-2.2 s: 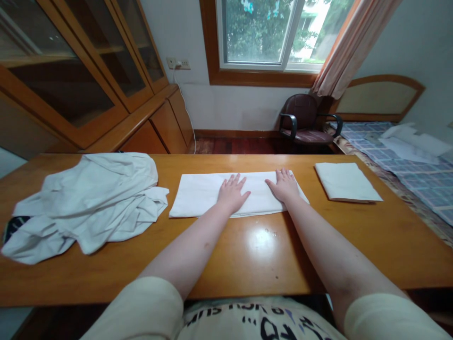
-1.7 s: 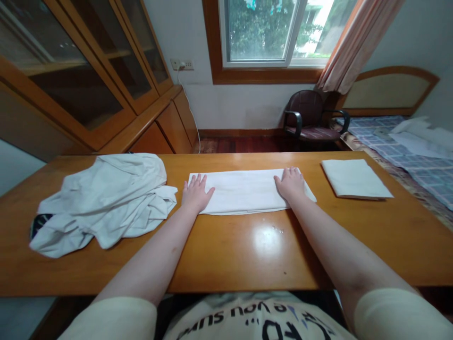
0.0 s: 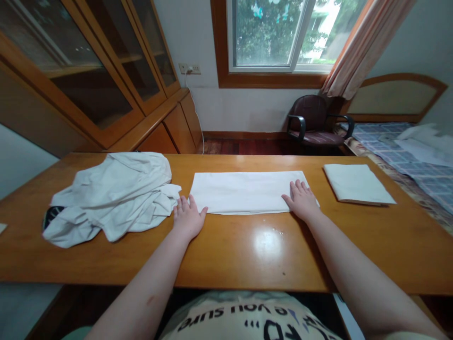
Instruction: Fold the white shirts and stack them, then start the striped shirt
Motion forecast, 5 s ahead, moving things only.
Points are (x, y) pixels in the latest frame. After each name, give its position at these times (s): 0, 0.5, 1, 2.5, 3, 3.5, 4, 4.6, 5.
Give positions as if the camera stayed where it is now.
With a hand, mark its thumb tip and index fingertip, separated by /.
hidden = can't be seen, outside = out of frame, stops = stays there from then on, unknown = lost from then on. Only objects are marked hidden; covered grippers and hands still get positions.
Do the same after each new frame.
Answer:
white shirt: (250, 193) (250, 193) (250, 191) (270, 188) (257, 191) (256, 197) (253, 199) (254, 201) (253, 204)
left hand: (204, 208)/(189, 196) (203, 206)/(194, 195) (195, 199)/(194, 193) (272, 207)/(273, 199) (218, 190)/(217, 183) (222, 191)/(223, 189) (223, 194)/(223, 193) (230, 195)/(231, 185) (251, 225)/(251, 199)
right hand: (284, 195)/(292, 182) (227, 223)/(240, 201) (226, 225)/(239, 202) (233, 220)/(234, 210) (248, 247)/(245, 233) (271, 188)/(274, 198) (268, 195)/(269, 199) stops

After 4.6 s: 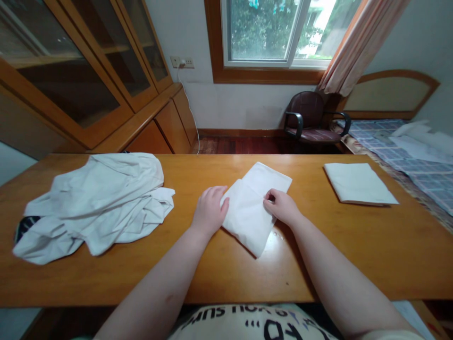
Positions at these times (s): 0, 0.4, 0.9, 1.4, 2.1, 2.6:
left hand: (228, 199)/(228, 188) (251, 231)/(250, 202) (255, 221)/(252, 203) (268, 261)/(274, 227) (245, 213)/(236, 195) (260, 217)/(254, 189)

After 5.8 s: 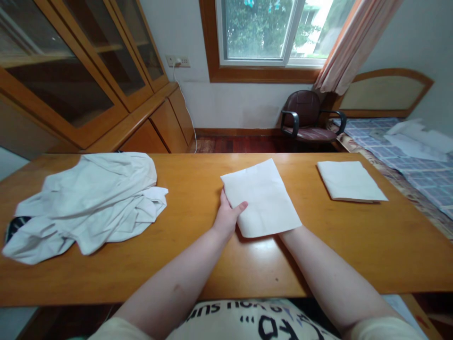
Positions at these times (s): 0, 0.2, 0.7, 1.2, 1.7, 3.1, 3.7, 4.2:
white shirt: (261, 199) (257, 206) (251, 215) (251, 219) (250, 215) (248, 211) stops
left hand: (246, 201)/(229, 184) (240, 197)/(236, 190) (237, 197)/(235, 192) (226, 186)/(238, 191) (232, 189)/(240, 193) (248, 213)/(242, 196) (247, 201)/(246, 186) (238, 209)/(227, 189)

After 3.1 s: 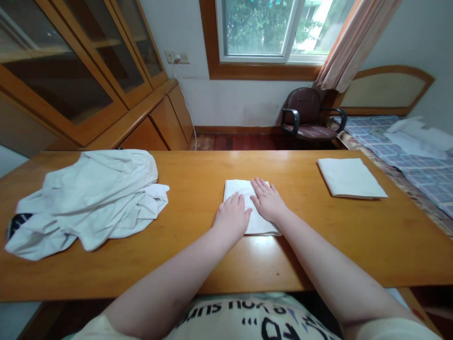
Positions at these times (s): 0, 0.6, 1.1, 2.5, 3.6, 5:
white shirt: (251, 208) (251, 208) (251, 208) (251, 208) (251, 204) (256, 188)
left hand: (250, 209)/(243, 192) (248, 198)/(247, 183) (240, 206)/(229, 185) (245, 218)/(241, 198) (231, 180)/(229, 180) (229, 178)/(240, 178)
right hand: (252, 196)/(252, 181) (250, 205)/(256, 187) (253, 218)/(261, 193) (260, 192)/(261, 181) (266, 185)/(270, 181) (273, 185)/(265, 182)

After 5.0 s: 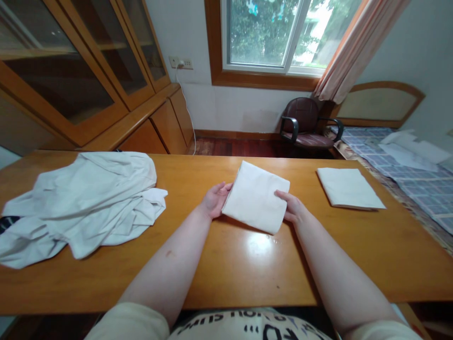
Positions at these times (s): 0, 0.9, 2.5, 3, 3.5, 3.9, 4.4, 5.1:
white shirt: (257, 196) hidden (356, 186) stops
white shirt: (115, 184) (115, 184) (115, 184) (115, 184) (115, 184) (115, 184) (115, 184) (108, 178)
left hand: (230, 185)/(241, 185) (235, 189)/(236, 185) (232, 188)/(236, 186) (233, 188)/(235, 186) (232, 188)/(235, 186) (229, 190)/(231, 186) (155, 186)/(122, 177) (110, 181)/(103, 178)

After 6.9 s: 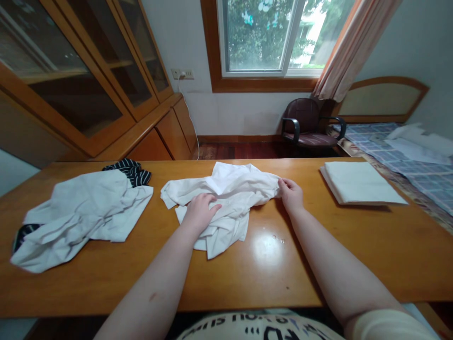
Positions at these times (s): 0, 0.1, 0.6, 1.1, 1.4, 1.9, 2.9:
white shirt: (223, 200) (224, 200) (224, 201) (223, 204) (222, 205) (218, 200) (235, 213)
left hand: (219, 203)/(214, 200) (212, 201)/(203, 193) (202, 193)/(198, 188) (235, 213)/(233, 187) (229, 205)/(230, 190) (207, 191)/(203, 184) (187, 188)/(183, 186)
right hand: (278, 180)/(276, 182) (281, 179)/(279, 180) (278, 180)/(278, 182) (254, 208)/(246, 196) (254, 207)/(250, 194) (248, 207)/(246, 202) (277, 184)/(281, 195)

